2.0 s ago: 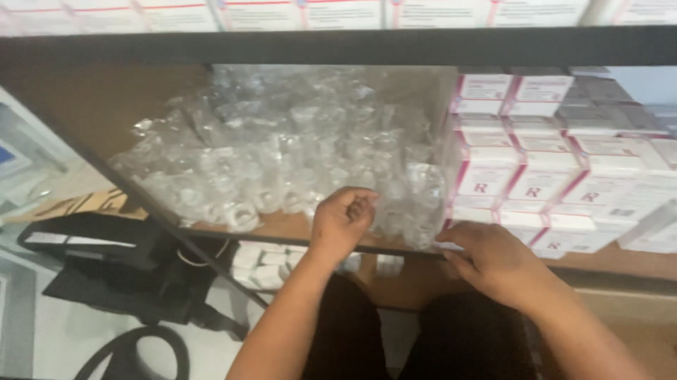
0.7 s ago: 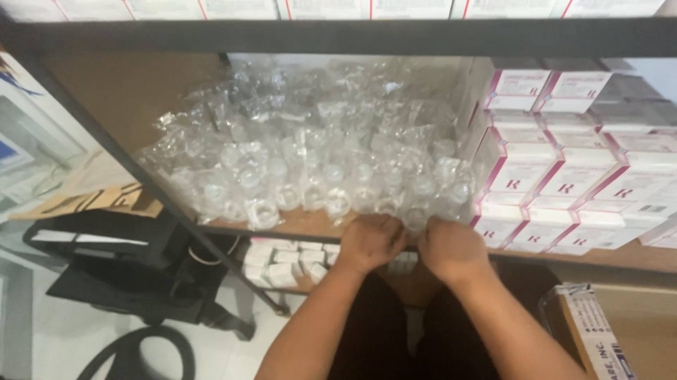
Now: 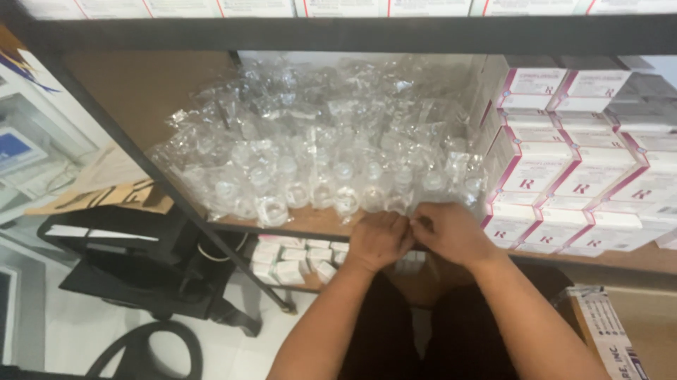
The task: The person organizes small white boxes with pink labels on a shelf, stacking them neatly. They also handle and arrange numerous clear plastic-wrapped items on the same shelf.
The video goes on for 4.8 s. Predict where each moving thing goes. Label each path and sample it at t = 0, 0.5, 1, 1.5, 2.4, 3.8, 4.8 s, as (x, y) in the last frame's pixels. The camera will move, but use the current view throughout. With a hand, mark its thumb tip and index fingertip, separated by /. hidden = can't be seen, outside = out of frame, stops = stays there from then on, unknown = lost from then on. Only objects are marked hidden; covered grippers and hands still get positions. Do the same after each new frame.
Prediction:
left hand: (411, 234)/(402, 229) (411, 238)/(400, 230) (412, 231)/(402, 230) (411, 232)/(402, 233) (412, 226)/(405, 227) (464, 232)/(447, 230) (508, 247)/(505, 242)
right hand: (413, 225)/(419, 223) (415, 249)/(427, 247) (414, 246)/(428, 249) (416, 251)/(422, 251) (447, 244)/(461, 250) (455, 246)/(465, 249) (541, 255)/(547, 254)

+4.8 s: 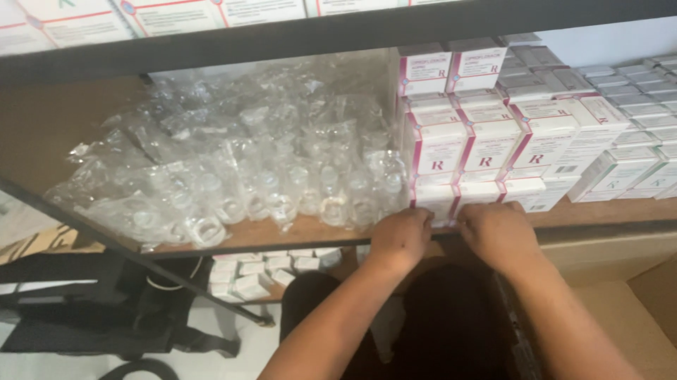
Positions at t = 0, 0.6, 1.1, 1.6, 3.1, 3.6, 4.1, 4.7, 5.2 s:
left hand: (431, 223)/(429, 219) (474, 234)/(464, 221) (553, 237)/(539, 218) (571, 195)/(554, 162) (511, 151)/(543, 120) (514, 153)/(552, 122) (507, 152)/(545, 119) (512, 160)/(555, 126) (468, 192)/(462, 191)
right hand: (462, 225)/(468, 223) (498, 235)/(499, 221) (547, 217)/(546, 210) (570, 190)/(575, 172) (571, 167)/(629, 86) (548, 168)/(603, 106) (579, 155)/(607, 104) (564, 169)/(632, 112) (512, 176)/(511, 174)

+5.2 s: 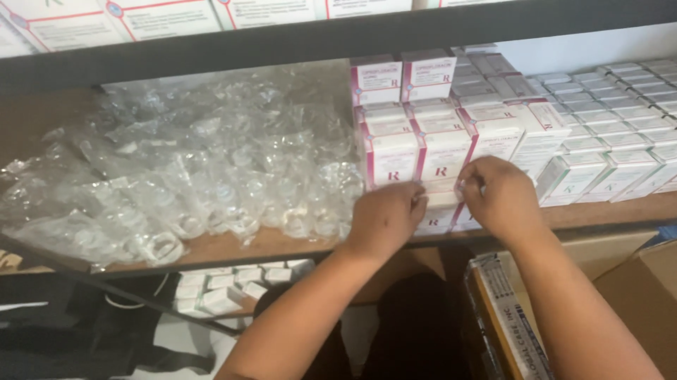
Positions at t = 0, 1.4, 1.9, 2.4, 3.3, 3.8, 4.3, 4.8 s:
left hand: (425, 200)/(420, 198) (436, 194)/(430, 195) (493, 204)/(472, 201) (462, 203)/(450, 199) (309, 231)/(303, 235) (316, 238)/(306, 244) stops
right hand: (468, 182)/(467, 180) (480, 194)/(477, 184) (505, 196)/(516, 191) (475, 194)/(489, 190) (342, 264)/(343, 259) (335, 254)/(340, 254) stops

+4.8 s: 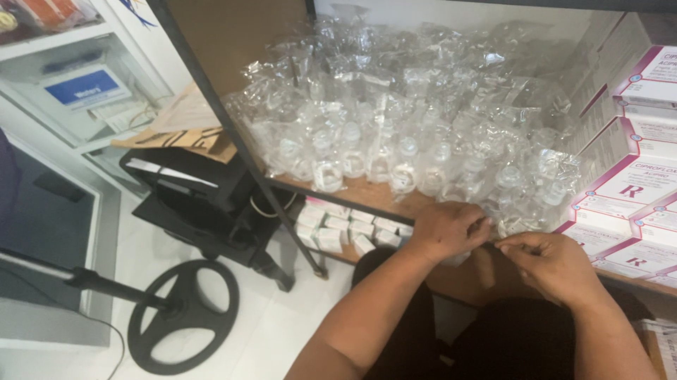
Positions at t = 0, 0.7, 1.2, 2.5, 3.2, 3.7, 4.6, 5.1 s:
left hand: (490, 221)/(477, 223) (488, 219)/(480, 212) (409, 180)/(382, 161) (415, 192)/(410, 191) (380, 178)/(375, 179) (385, 189)/(385, 183) (396, 190)/(385, 191) (408, 182)/(394, 187)
right hand: (503, 247)/(501, 254) (500, 247)/(501, 232) (444, 224)/(447, 207) (441, 233)/(441, 226) stops

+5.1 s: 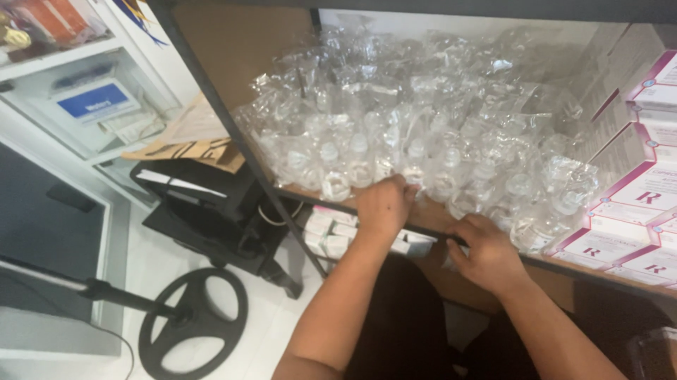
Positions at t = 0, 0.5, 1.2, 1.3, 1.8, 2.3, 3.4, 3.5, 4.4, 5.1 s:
left hand: (417, 187)/(402, 192) (484, 234)/(477, 228) (506, 243)/(507, 236) (508, 240)/(511, 233) (510, 241)/(519, 227) (510, 253)/(525, 234) (510, 248)/(521, 236) (500, 247)/(495, 244) (531, 262)/(523, 258) outside
right hand: (452, 242)/(452, 233) (513, 250)/(519, 244) (511, 254)/(515, 252) (513, 250)/(518, 242) (520, 245)/(523, 235) (535, 255)/(535, 240) (537, 257)/(537, 238) (537, 258)/(536, 243) outside outside

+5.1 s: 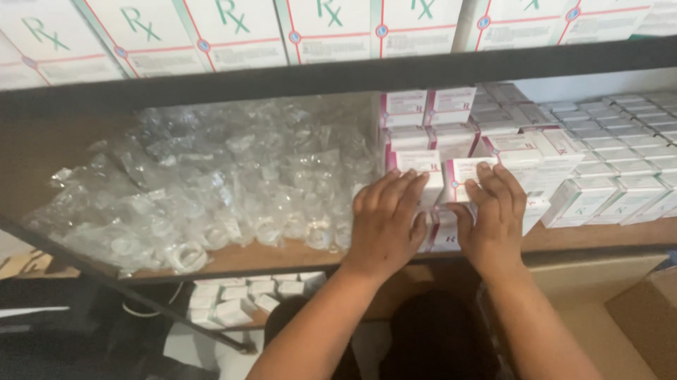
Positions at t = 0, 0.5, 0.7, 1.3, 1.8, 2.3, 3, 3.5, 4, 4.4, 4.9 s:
white box with pink Rx label: (468, 182) (456, 174) (463, 177) stops
white box with pink Rx label: (516, 157) (516, 157) (509, 161) (502, 169) (510, 171) stops
left hand: (420, 216)/(423, 176) (419, 206)/(420, 166) (418, 205)/(420, 164) (469, 230)/(479, 175) (478, 225)/(480, 173) (477, 225)/(486, 172) (439, 227)/(445, 197) (431, 256)/(432, 225) (425, 254)/(435, 221) (421, 235)/(437, 201) (432, 251)/(436, 211)
right hand: (452, 203)/(468, 185) (468, 181)/(455, 157) (476, 188)/(474, 152) (504, 198)/(521, 158) (509, 192)/(572, 155) (504, 196)/(551, 164) (464, 221)/(486, 188) (442, 228)/(450, 198) (432, 222)/(436, 199) (443, 214)/(447, 193) (450, 216)/(453, 186)

